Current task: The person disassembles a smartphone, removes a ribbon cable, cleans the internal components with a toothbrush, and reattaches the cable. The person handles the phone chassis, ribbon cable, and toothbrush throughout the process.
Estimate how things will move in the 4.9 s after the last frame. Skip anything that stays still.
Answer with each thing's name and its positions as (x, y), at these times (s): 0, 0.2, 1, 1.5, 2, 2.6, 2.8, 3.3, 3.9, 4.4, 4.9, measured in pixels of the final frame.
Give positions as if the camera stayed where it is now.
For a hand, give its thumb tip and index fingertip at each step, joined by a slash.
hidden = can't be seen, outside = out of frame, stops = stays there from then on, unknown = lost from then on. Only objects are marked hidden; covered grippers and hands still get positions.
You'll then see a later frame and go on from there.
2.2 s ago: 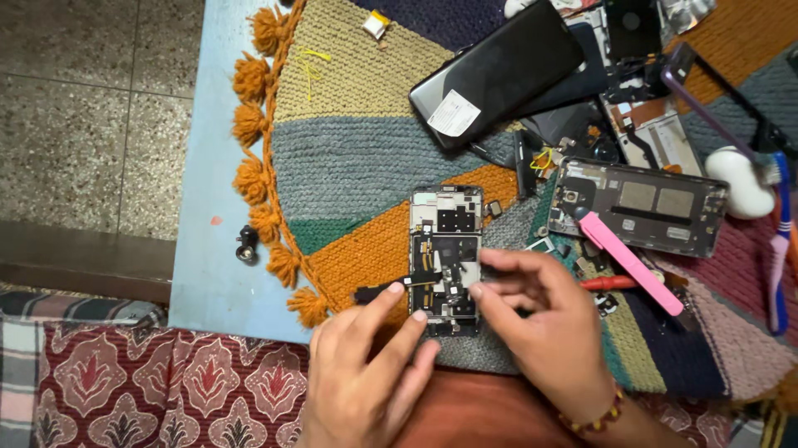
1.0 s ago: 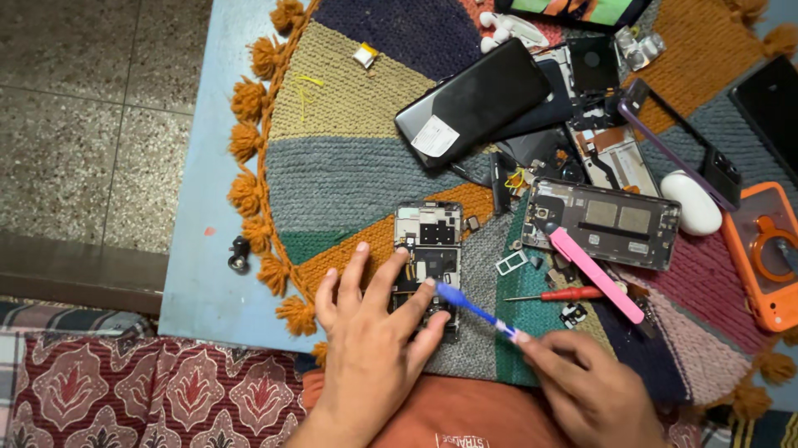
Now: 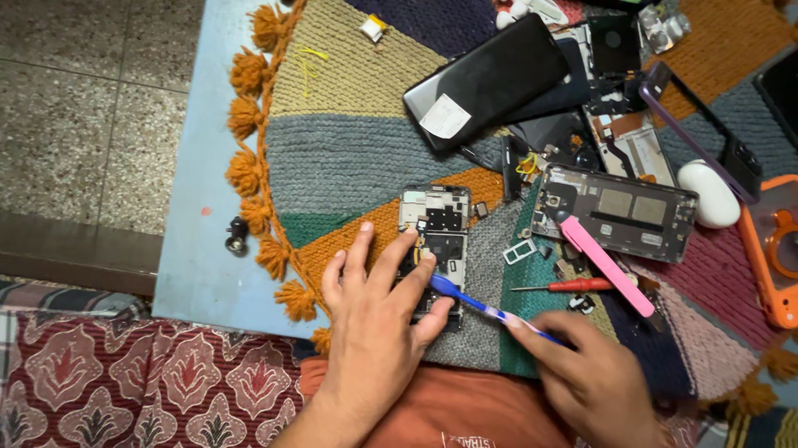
blue and pink toothbrush: (501, 316) (510, 315) (514, 310) (514, 310) (510, 311) (514, 316) (510, 305) (505, 304) (506, 306) (508, 300) (513, 298)
right hand: (545, 362)/(515, 326) (543, 355)/(528, 320) (610, 62)/(624, 56) (569, 134)/(585, 114) (510, 333)/(501, 303) (521, 339)/(484, 301) (521, 333)/(483, 297) (521, 334)/(480, 297) (520, 331)/(481, 294) (514, 325)/(481, 292) (507, 318)/(480, 288)

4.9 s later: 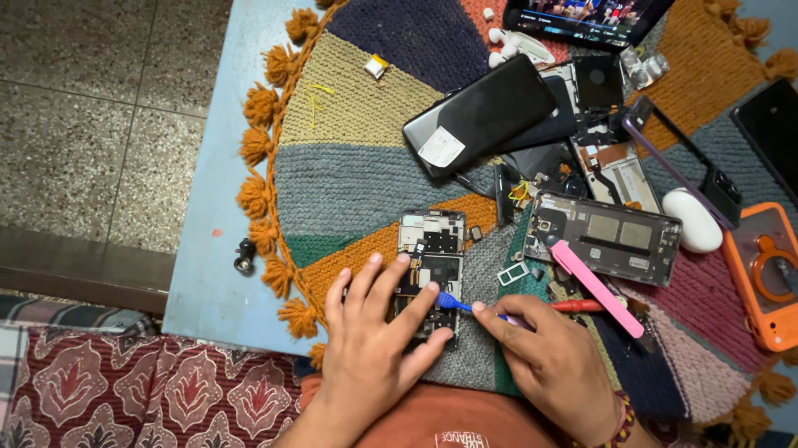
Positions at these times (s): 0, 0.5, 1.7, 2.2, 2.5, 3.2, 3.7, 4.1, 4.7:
blue and pink toothbrush: (506, 319) (509, 315) (499, 324) (496, 325) (501, 315) (499, 313) (521, 335) (521, 343) (547, 331)
small black circuit board with ribbon cable: (440, 299) (441, 299) (439, 301) (438, 301) (440, 302) (440, 301) (444, 302) (449, 301) (465, 302)
left hand: (446, 334)/(433, 285) (449, 329)/(439, 273) (448, 367)/(437, 276) (448, 363)/(435, 275) (448, 363)/(435, 276) (448, 363)/(435, 275) (446, 360)/(434, 280) (452, 350)/(440, 280) (461, 333)/(452, 284)
right hand: (501, 338)/(475, 309) (515, 344)/(479, 313) (516, 344)/(479, 313) (516, 346)/(476, 315) (516, 349)/(475, 316) (515, 347)/(476, 314) (539, 359)/(516, 328) (538, 367)/(520, 338) (554, 351)/(550, 326)

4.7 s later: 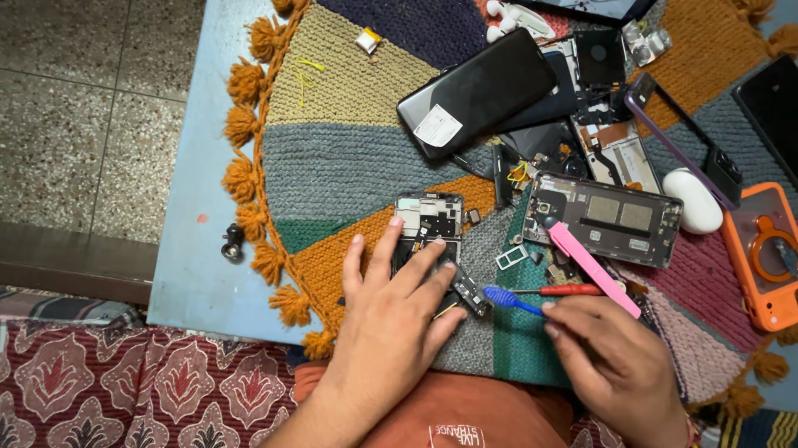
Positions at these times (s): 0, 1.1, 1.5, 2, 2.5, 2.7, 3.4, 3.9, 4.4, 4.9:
blue and pink toothbrush: (546, 314) (564, 328) (565, 328) (586, 321) (718, 322) (583, 304) (538, 306) (544, 307) (538, 311) (538, 311)
small black circuit board with ribbon cable: (463, 286) (489, 296) (480, 304) (476, 299) (444, 300) (444, 317) (423, 323) (360, 315) (391, 319) (404, 332)
left hand: (459, 317)/(450, 268) (471, 327)/(472, 279) (474, 327)/(484, 299) (460, 327)/(472, 304) (432, 327)/(442, 296) (444, 335)/(436, 306) (418, 344)/(402, 299) (367, 330)/(350, 293) (389, 336)/(374, 298) (383, 348)/(390, 325)
right hand: (553, 334)/(550, 309) (567, 343)/(563, 315) (568, 339)/(560, 309) (586, 333)/(583, 307) (682, 336)/(677, 323) (598, 321)/(598, 296) (544, 306)/(552, 288) (490, 307)/(492, 286) (445, 288)/(446, 275) (455, 285)/(463, 278)

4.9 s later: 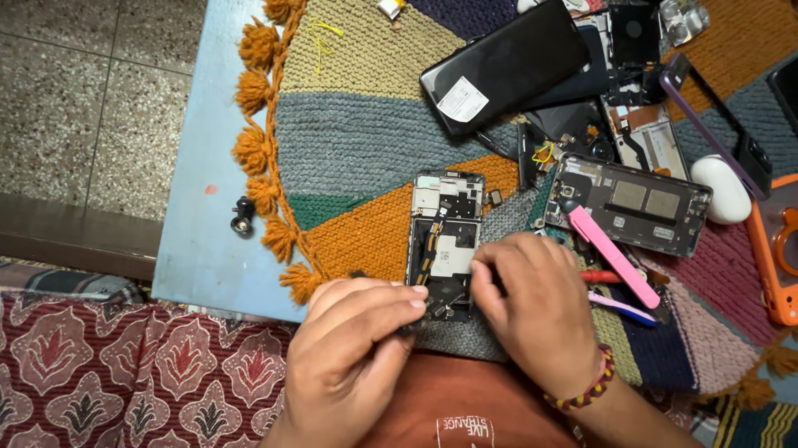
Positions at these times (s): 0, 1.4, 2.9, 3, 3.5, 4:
left hand: (405, 330)/(415, 306) (410, 341)/(414, 323) (409, 340)/(414, 322) stops
right hand: (476, 268)/(485, 261) (466, 342)/(465, 326) (453, 338)/(455, 326) (452, 337)/(456, 325) (451, 333)/(453, 319) (453, 330)/(456, 317)

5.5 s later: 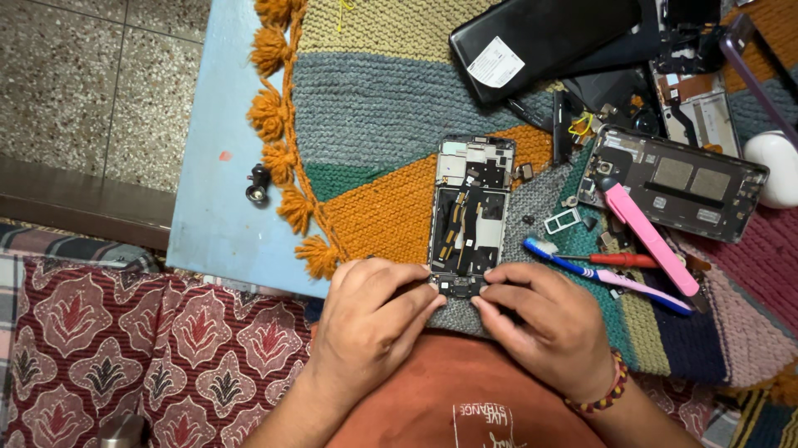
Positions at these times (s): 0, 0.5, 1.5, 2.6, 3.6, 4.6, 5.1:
open smartphone chassis: (470, 217) (472, 216) (469, 213) (485, 232) (472, 223) stops
small black circuit board with ribbon cable: (458, 285) (459, 284) (460, 283) (493, 302) (460, 292) stops
left hand: (438, 306)/(431, 291) (443, 308)/(437, 288) (447, 302)/(440, 278) (452, 327)/(472, 293) (441, 310)/(429, 275) (435, 314)/(433, 296) (436, 312)/(431, 294)
right hand: (481, 303)/(489, 292) (482, 301)/(491, 287) (483, 302)/(488, 279) (505, 317)/(516, 304) (482, 311)/(490, 297) stops

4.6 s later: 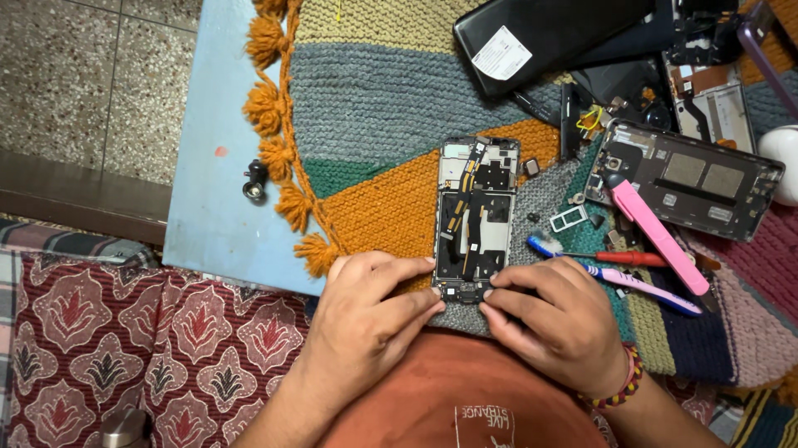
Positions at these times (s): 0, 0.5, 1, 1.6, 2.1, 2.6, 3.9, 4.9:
left hand: (438, 315)/(436, 297) (439, 313)/(434, 295) (441, 315)/(438, 295) (443, 313)/(437, 295) (439, 310)/(429, 296) (438, 310)/(427, 295) (438, 315)/(442, 290) (455, 309)/(444, 289)

